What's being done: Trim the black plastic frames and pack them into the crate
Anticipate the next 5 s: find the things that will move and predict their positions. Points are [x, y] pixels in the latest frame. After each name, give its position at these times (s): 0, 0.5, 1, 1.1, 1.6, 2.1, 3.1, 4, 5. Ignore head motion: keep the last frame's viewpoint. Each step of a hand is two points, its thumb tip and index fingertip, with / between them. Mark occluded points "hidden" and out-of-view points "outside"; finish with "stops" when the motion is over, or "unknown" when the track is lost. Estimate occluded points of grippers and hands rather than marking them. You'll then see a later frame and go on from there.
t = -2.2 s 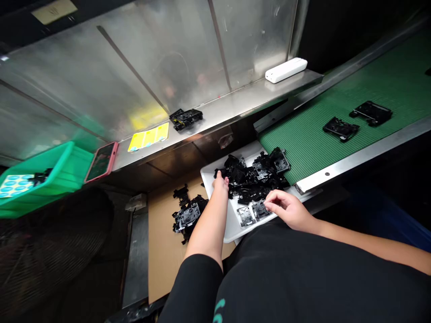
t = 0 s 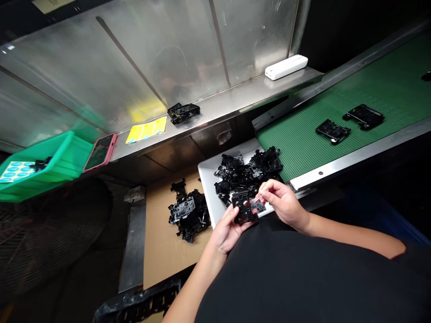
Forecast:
thin metal pin: [257, 200] [249, 197] [249, 201] [249, 201] [248, 206] [249, 203] [250, 195] [248, 203] [246, 208]
black plastic frame: [244, 212] [242, 210] [242, 211] [242, 212] [243, 215] [186, 190] hidden hidden hidden
black plastic frame: hidden hidden hidden hidden hidden hidden [235, 205] [242, 216] [242, 219]
left hand: [240, 209]/[242, 202] [237, 206]/[241, 197] [233, 200]/[239, 193] [233, 200]/[239, 193] [236, 204]/[238, 194] [193, 191]/[186, 181] [232, 196]/[242, 197] [231, 200]/[250, 199] [236, 201]/[248, 200]
right hand: [261, 193]/[263, 197] [254, 195]/[256, 198] [252, 195]/[254, 199] [252, 194]/[255, 199] [249, 202]/[250, 209] [259, 193]/[259, 197] [255, 194]/[257, 198] [250, 198]/[253, 202] [248, 204]/[251, 211]

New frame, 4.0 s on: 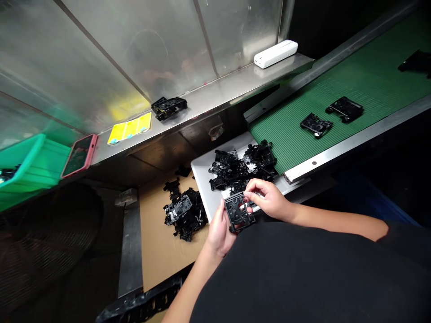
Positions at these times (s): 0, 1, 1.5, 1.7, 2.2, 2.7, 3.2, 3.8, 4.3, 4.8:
black plastic frame: [238, 212] [238, 215] [181, 187] [174, 188] hidden hidden hidden hidden hidden hidden
left hand: [226, 197]/[246, 194] [231, 198]/[243, 195] [189, 186]/[179, 179] [180, 188]/[174, 184] [177, 194]/[175, 189] [187, 217]/[188, 199] [180, 209]/[177, 198] [198, 230]/[198, 214] [222, 226]/[224, 216] [199, 218]/[197, 214]
right hand: [245, 194]/[248, 197] [244, 199]/[247, 206] [248, 192]/[250, 196] [248, 192]/[250, 197] [250, 197]/[253, 199] [231, 208]/[238, 207] [234, 210]/[241, 209] [225, 221]/[233, 220] [221, 226]/[229, 224] [227, 218]/[236, 216]

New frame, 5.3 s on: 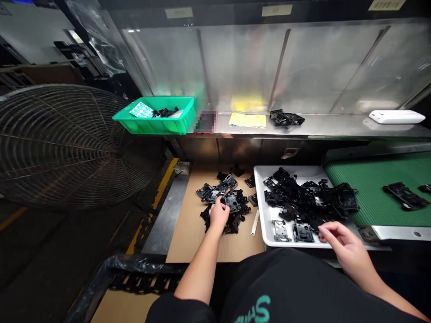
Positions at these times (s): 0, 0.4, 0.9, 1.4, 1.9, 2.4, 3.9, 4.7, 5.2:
left hand: [225, 207]/[224, 193] [264, 207]/[260, 199] [260, 214]/[257, 205] [256, 193]/[254, 187] [248, 188]/[247, 182] [311, 197]/[309, 179] [287, 203]/[308, 199] [314, 237]/[319, 230] [295, 227]/[312, 221]
right hand: [321, 229]/[321, 233] [326, 230]/[327, 231] [325, 228]/[327, 229] [328, 228]/[328, 232] [335, 227]/[333, 233] [339, 220]/[336, 229] [339, 234]/[334, 240] [327, 240]/[325, 243] [331, 238]/[327, 241]

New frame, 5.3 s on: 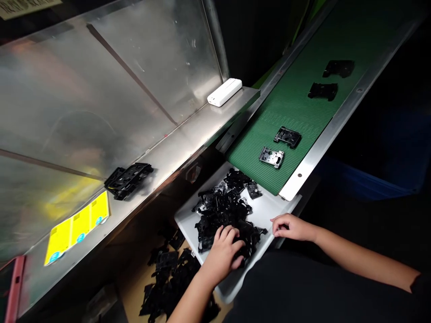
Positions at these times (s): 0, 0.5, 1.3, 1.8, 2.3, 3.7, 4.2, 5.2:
left hand: [241, 257]/[246, 245] [234, 220]/[235, 222] [238, 184]/[235, 180] [193, 211]/[189, 218] [249, 185]/[240, 175] [254, 196]/[244, 179] [262, 200]/[261, 196] [268, 224]/[263, 203]
right hand: [274, 236]/[275, 237] [275, 230]/[276, 231] [272, 225]/[273, 227] [273, 224]/[273, 225] [272, 221]/[273, 223] [271, 217]/[272, 220] [273, 216]/[274, 218] unknown

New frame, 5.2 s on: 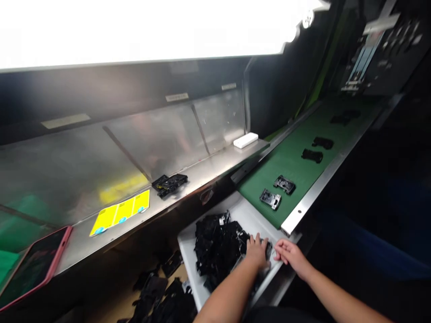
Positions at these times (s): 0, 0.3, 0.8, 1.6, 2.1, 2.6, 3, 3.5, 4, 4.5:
thin metal pin: [274, 251] [274, 250] [273, 247] [275, 250] [140, 234] hidden hidden hidden hidden hidden
slim trimming knife: hidden hidden hidden hidden [219, 307] [219, 307] [220, 305] outside outside [241, 316]
left hand: [271, 263]/[267, 239] [272, 270]/[267, 240] [243, 256]/[238, 230] [248, 318]/[239, 286] outside outside outside/[237, 305] outside outside outside

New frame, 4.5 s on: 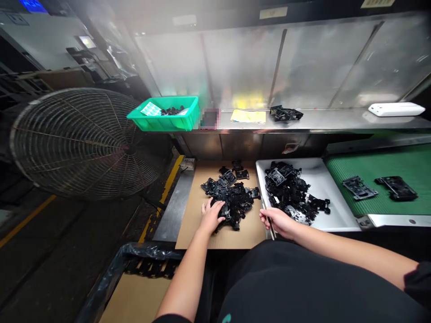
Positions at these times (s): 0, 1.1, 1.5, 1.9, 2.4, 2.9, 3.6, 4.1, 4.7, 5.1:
black plastic frame: [218, 212] [324, 237] [316, 222] [305, 225] [263, 232] [241, 237] [230, 244] [230, 224] [227, 216] [238, 207]
slim trimming knife: [271, 226] [288, 218] [291, 209] [285, 218] [256, 238] [244, 242] [256, 228] [264, 218] [269, 219] [268, 202]
left hand: [225, 216]/[226, 203] [295, 216]/[311, 225] [324, 232]/[273, 204] [311, 239]/[265, 205] [274, 251]/[234, 210] [254, 255]/[214, 214] [231, 269]/[209, 214] [239, 247]/[200, 207] [236, 241]/[196, 199] [228, 212]/[219, 195]
right hand: [258, 211]/[262, 217] [309, 223]/[299, 218] [329, 204]/[316, 209] [328, 217]/[311, 213] [281, 239]/[286, 240] [258, 244]/[265, 248] [251, 253]/[240, 228] [245, 245]/[247, 230] [250, 234]/[241, 215] [247, 216]/[248, 209]

